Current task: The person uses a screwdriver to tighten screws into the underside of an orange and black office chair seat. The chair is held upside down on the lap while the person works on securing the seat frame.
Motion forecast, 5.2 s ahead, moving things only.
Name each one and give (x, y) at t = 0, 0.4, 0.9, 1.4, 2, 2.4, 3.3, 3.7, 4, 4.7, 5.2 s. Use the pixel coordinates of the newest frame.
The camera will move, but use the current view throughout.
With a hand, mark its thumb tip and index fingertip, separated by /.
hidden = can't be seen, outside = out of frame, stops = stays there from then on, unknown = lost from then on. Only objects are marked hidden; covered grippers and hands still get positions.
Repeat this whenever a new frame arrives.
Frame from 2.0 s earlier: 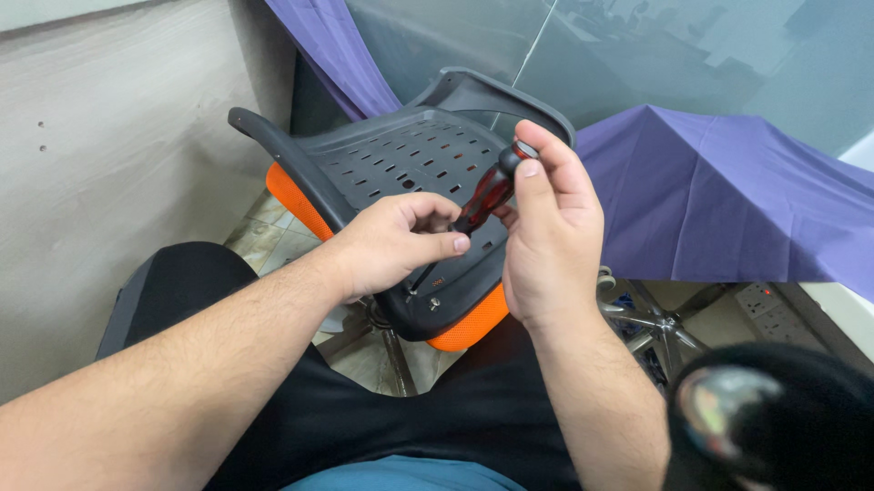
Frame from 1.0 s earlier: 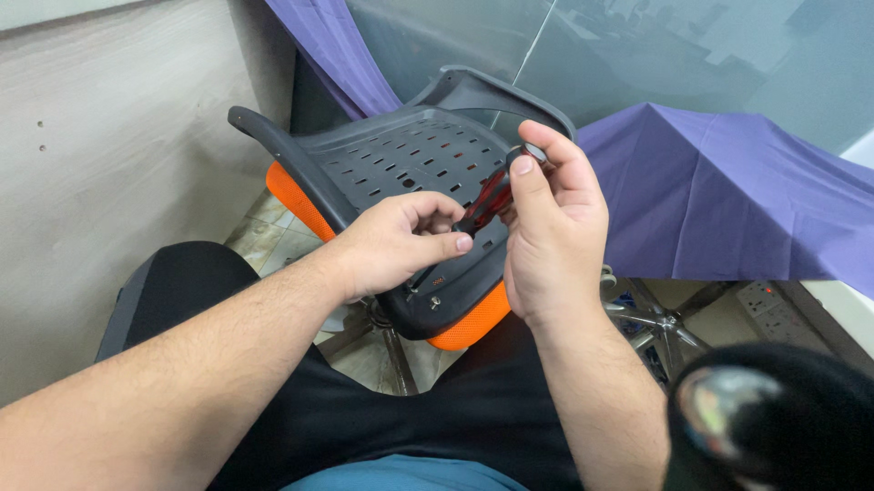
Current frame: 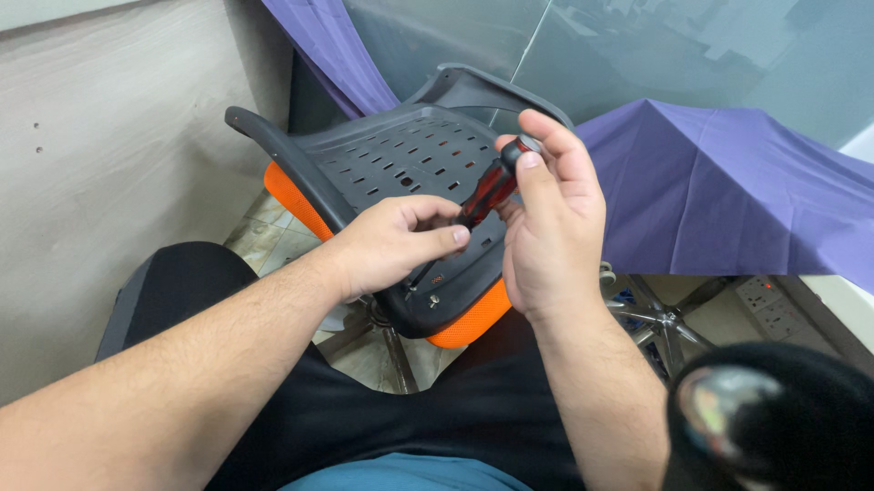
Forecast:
left hand: (464, 235)/(474, 229) (460, 230)/(473, 232) (467, 242)/(471, 227) (463, 227)/(475, 236) (464, 237)/(472, 224) (462, 230)/(476, 234) (463, 236)/(470, 223) (461, 229)/(475, 227) (463, 236)/(471, 231) (463, 238)/(470, 228) (408, 281)/(411, 279)
right hand: (531, 156)/(527, 122) (538, 156)/(527, 128) (530, 148)/(522, 121) (536, 158)/(523, 127) (530, 156)/(530, 120) (535, 162)/(526, 128) (531, 156)/(532, 118) (533, 161)/(533, 125) (529, 154)/(524, 118) (518, 155)/(525, 114) (535, 152)/(545, 112)

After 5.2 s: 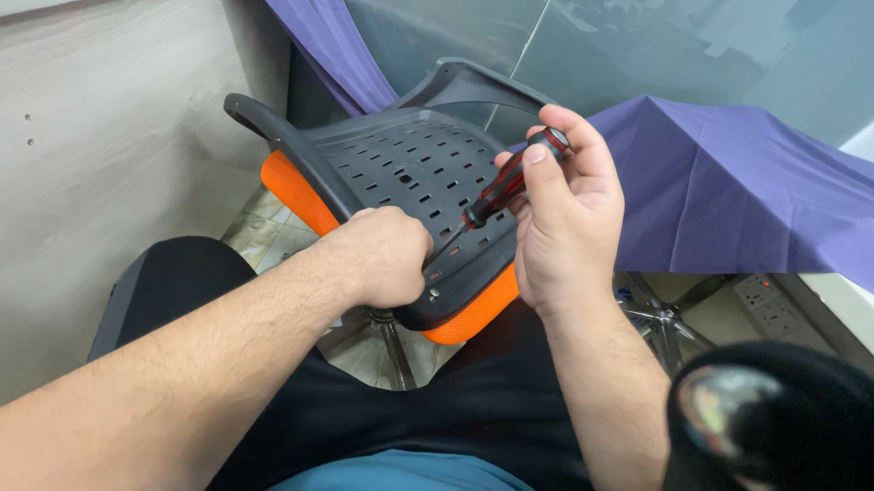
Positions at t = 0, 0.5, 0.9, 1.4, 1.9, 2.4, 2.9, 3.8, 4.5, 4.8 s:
red and black screwdriver: (493, 199) (490, 199) (491, 198) (495, 198) (514, 199) (509, 228) (504, 239) (506, 241) (504, 240) (498, 237)
left hand: (406, 276)/(409, 274) (414, 282)/(411, 275) (428, 292)/(402, 276) (425, 294)/(406, 278) (438, 280)/(401, 264) (409, 281)/(407, 276) (404, 302)/(407, 309) (422, 313)/(405, 308) (448, 290)/(427, 288) (444, 295)/(423, 293)
right hand: (537, 147)/(548, 107) (528, 150)/(542, 104) (523, 158)/(544, 107) (528, 172)/(555, 117) (548, 173)/(591, 122) (531, 209)/(558, 168) (530, 219)/(543, 187) (534, 221)/(545, 188) (530, 221)/(540, 186) (515, 217)/(530, 180)

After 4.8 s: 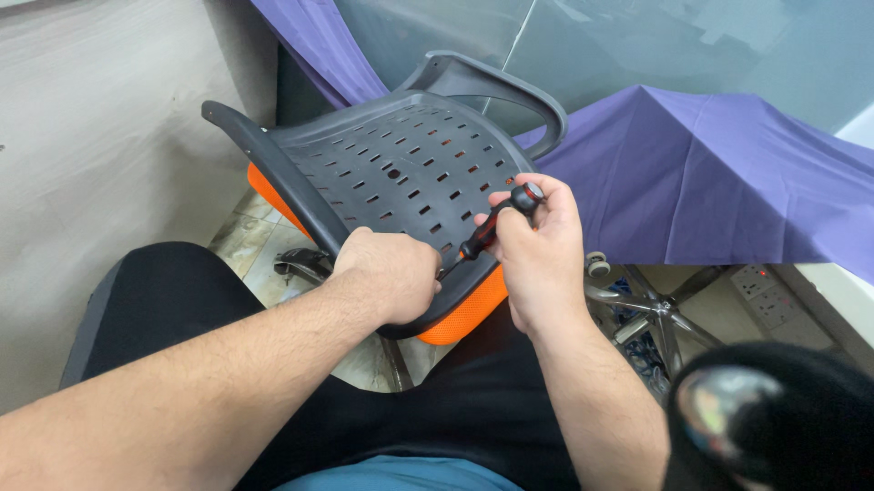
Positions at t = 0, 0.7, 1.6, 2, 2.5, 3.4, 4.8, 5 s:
red and black screwdriver: (488, 232) (493, 237) (525, 213) (522, 205) (533, 199) (532, 198) (422, 206) (421, 208)
orange and black office chair: (396, 183) (392, 184) (396, 186) (398, 181) (400, 181) (399, 196) (378, 202) (378, 202)
left hand: (435, 291)/(415, 290) (400, 296)/(398, 299) (492, 214)/(496, 211) (455, 220)/(446, 205) (474, 224)/(478, 211) (458, 221)/(478, 211) (369, 283)/(369, 279) (369, 281)/(367, 276)
right hand: (504, 212)/(518, 174) (501, 238)/(524, 192) (520, 216)/(555, 180) (519, 213)/(549, 178) (529, 207)/(557, 171) (535, 204)/(563, 170) (426, 188)/(435, 171) (427, 189)/(437, 168)

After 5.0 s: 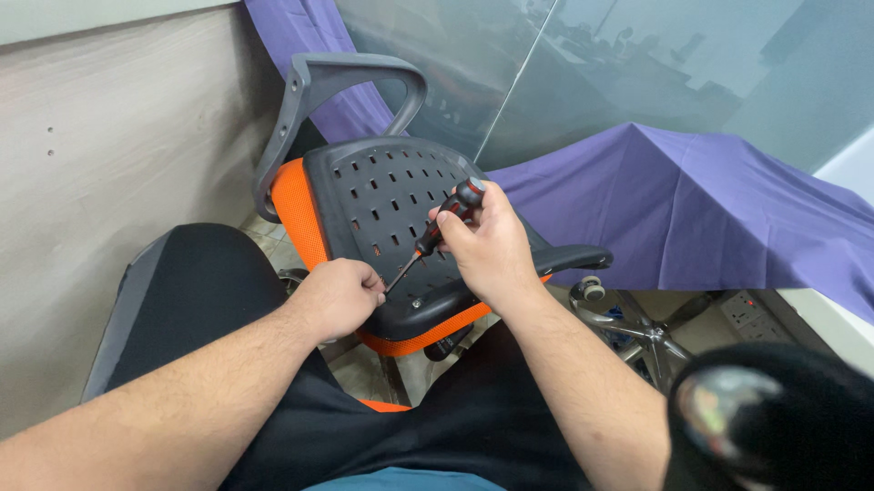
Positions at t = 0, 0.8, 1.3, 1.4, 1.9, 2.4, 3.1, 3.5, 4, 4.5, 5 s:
left hand: (380, 299)/(377, 294) (387, 305)/(386, 303) (386, 304)/(384, 302) (386, 304)/(382, 302) (384, 302)/(384, 299) (388, 305)/(378, 305) (389, 303)/(379, 306) (385, 306)/(382, 306) (384, 306)/(382, 305) (412, 244)/(418, 238) (421, 264)/(421, 250)
right hand: (443, 213)/(452, 194) (445, 219)/(453, 196) (442, 220)/(446, 198) (436, 224)/(441, 195) (436, 221)/(456, 200) (434, 219)/(445, 196) (436, 219)/(446, 192) (437, 228)/(445, 174) (439, 192)/(433, 167) (447, 182)/(436, 158) (458, 191)/(437, 171)

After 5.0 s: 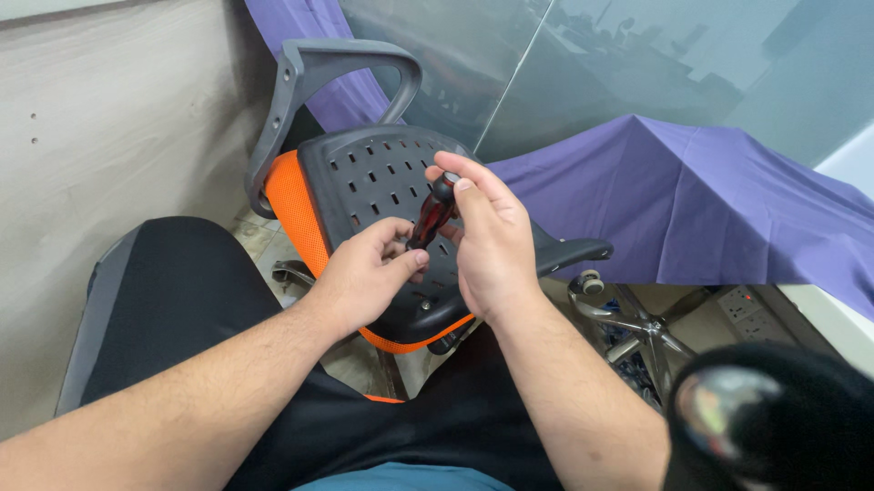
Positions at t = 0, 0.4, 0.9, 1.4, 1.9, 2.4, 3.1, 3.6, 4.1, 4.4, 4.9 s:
left hand: (423, 257)/(423, 243) (419, 255)/(423, 239) (426, 258)/(430, 242) (422, 261)/(423, 245) (425, 242)/(439, 234) (428, 265)/(427, 251) (437, 260)/(433, 250) (433, 253)/(437, 244) (429, 266)/(424, 247) stops
right hand: (462, 184)/(440, 163) (437, 204)/(436, 168) (451, 205)/(446, 170) (459, 185)/(446, 165) (463, 185)/(450, 163) (460, 188)/(448, 167) (469, 187)/(454, 169) (470, 187)/(454, 160) (455, 192)/(455, 160) stops

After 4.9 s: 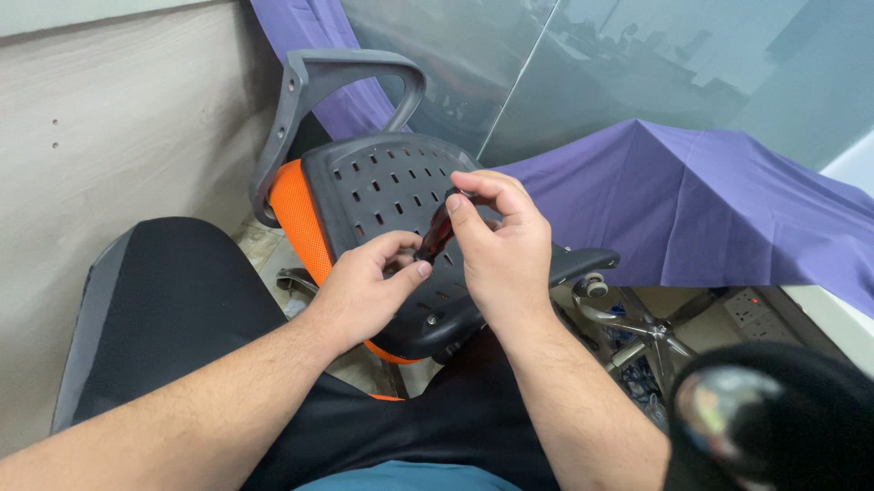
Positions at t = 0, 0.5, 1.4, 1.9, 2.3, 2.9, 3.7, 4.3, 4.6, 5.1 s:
left hand: (425, 270)/(424, 248) (425, 265)/(431, 252) (425, 262)/(435, 248) (422, 263)/(425, 245) (422, 260)/(439, 257) (397, 306)/(409, 297) (389, 309)/(393, 294) (391, 307)/(398, 293) (394, 305)/(400, 291) (394, 303)/(404, 281)
right hand: (455, 200)/(452, 179) (462, 203)/(451, 174) (466, 205)/(467, 165) (454, 188)/(445, 163) (457, 188)/(451, 160) (454, 196)/(452, 162) (460, 199)/(456, 169) (469, 201)/(464, 167) (485, 201)/(472, 168) (468, 188)/(466, 161)

